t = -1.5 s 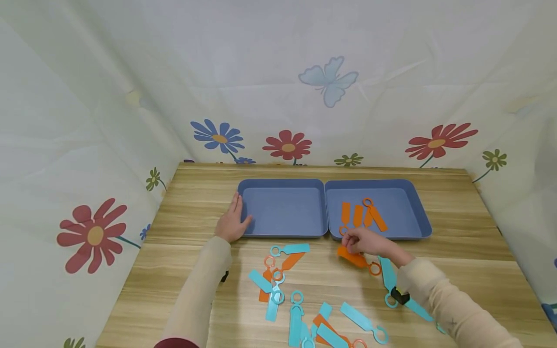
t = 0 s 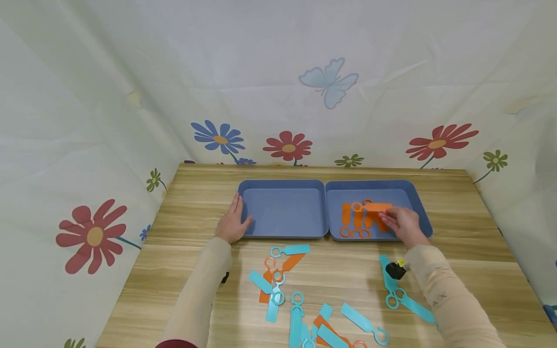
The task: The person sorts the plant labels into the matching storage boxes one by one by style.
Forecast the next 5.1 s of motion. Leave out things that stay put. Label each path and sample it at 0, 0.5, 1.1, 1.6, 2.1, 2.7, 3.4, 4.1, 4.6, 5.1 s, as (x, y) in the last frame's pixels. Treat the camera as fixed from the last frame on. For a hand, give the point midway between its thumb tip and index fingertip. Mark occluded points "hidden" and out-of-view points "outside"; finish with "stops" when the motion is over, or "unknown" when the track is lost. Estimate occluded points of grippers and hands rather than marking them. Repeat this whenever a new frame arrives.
right hand: (378, 206) (381, 210) (384, 213) (385, 209) (365, 199) (322, 219) (291, 257) (294, 254) (298, 253) (299, 252)

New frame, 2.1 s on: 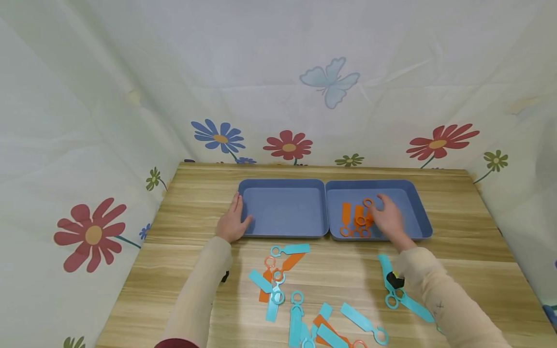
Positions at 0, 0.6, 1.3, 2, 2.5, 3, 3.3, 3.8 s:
right hand: (366, 198) (322, 219) (291, 256) (294, 254) (298, 252) (299, 251) (300, 250) (293, 237)

